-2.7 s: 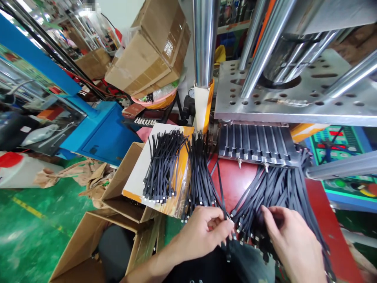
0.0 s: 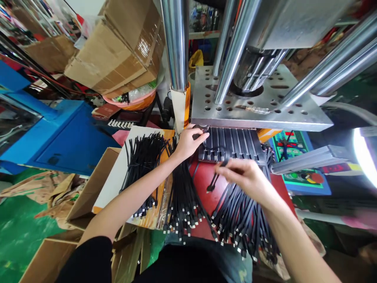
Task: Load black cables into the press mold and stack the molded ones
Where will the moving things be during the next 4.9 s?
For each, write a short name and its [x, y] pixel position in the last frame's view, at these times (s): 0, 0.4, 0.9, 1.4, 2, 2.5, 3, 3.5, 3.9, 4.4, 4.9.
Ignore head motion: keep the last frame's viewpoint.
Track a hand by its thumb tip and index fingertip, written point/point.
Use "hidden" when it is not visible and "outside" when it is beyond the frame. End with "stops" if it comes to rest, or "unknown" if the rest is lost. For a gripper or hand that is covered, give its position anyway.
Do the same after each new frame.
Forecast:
pair of flat black cables: [217, 167] [203, 143] [208, 143] stops
pair of flat black cables: hidden hidden hidden hidden hidden [195, 212] [191, 197] [227, 236] [234, 225] [237, 219] [217, 195]
left hand: [207, 133]/[205, 138] [198, 162]/[208, 155] [207, 168]/[212, 154] [212, 148]/[210, 135] [190, 198]/[197, 192] [203, 215]/[205, 226] [193, 198]/[195, 208] [229, 256]/outside [229, 233]/[231, 215] [242, 214]/[244, 224] [222, 161]/[222, 168]
right hand: [213, 170]/[223, 183] [202, 134]/[210, 144] [207, 132]/[210, 137] [218, 136]/[211, 131] [212, 205]/[209, 206] [223, 222]/[226, 228] [241, 227]/[242, 242] [232, 235]/[219, 235] [222, 230]/[219, 243] [227, 226]/[219, 224] [205, 231]/[210, 249]

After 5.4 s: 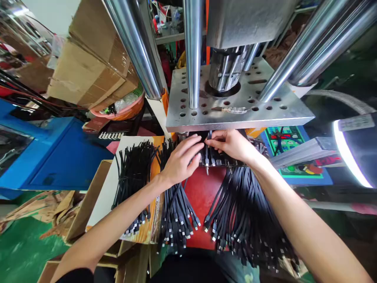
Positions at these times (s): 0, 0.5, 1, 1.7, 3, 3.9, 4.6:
left hand: [199, 154]/[205, 144] [208, 173]/[212, 158] [216, 168]/[212, 146] [193, 155]/[196, 149] [227, 223]/[229, 235] [219, 234]/[220, 236] [244, 236]/[222, 231]
right hand: [200, 141]/[212, 148] [204, 138]/[206, 136] [221, 149]/[211, 141] [233, 159]/[228, 148] [218, 264]/outside [215, 244]/[218, 265] [213, 239]/[219, 259]

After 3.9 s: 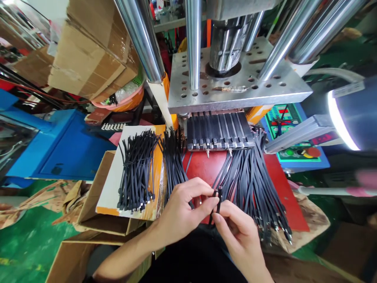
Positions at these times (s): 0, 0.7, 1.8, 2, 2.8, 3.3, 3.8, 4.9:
pair of flat black cables: [216, 203] [221, 203] [220, 131] stops
left hand: [218, 201]/[219, 204] [240, 199]/[220, 198] [221, 153]/[225, 142] [227, 159]/[227, 140] [223, 128]/[222, 118] [211, 140]/[208, 143] [180, 174]/[175, 181] [228, 210]/[217, 226]
right hand: [214, 212]/[216, 229] [212, 210]/[217, 226] [219, 118]/[226, 129] [222, 120]/[229, 126] [230, 118]/[223, 115] [241, 139]/[235, 130] [233, 186]/[233, 194] [243, 196]/[243, 210]

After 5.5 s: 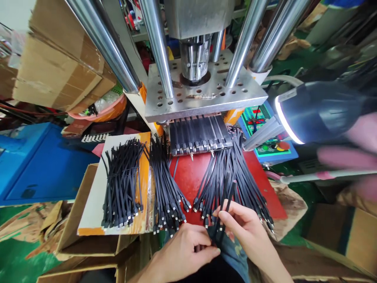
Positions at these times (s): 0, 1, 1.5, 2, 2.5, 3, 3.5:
pair of flat black cables: [221, 216] [216, 206] [222, 141] [218, 131] stops
left hand: [217, 254]/[209, 266] [223, 202]/[222, 212] [209, 128]/[209, 135] [214, 153]/[218, 145] [229, 159]/[223, 139] [227, 157]/[223, 140] [225, 155]/[224, 141]
right hand: [216, 208]/[218, 226] [209, 212]/[214, 230] [226, 154]/[230, 163] [209, 120]/[225, 129] [214, 122]/[216, 124] [217, 121]/[220, 120] [214, 120]/[216, 120]

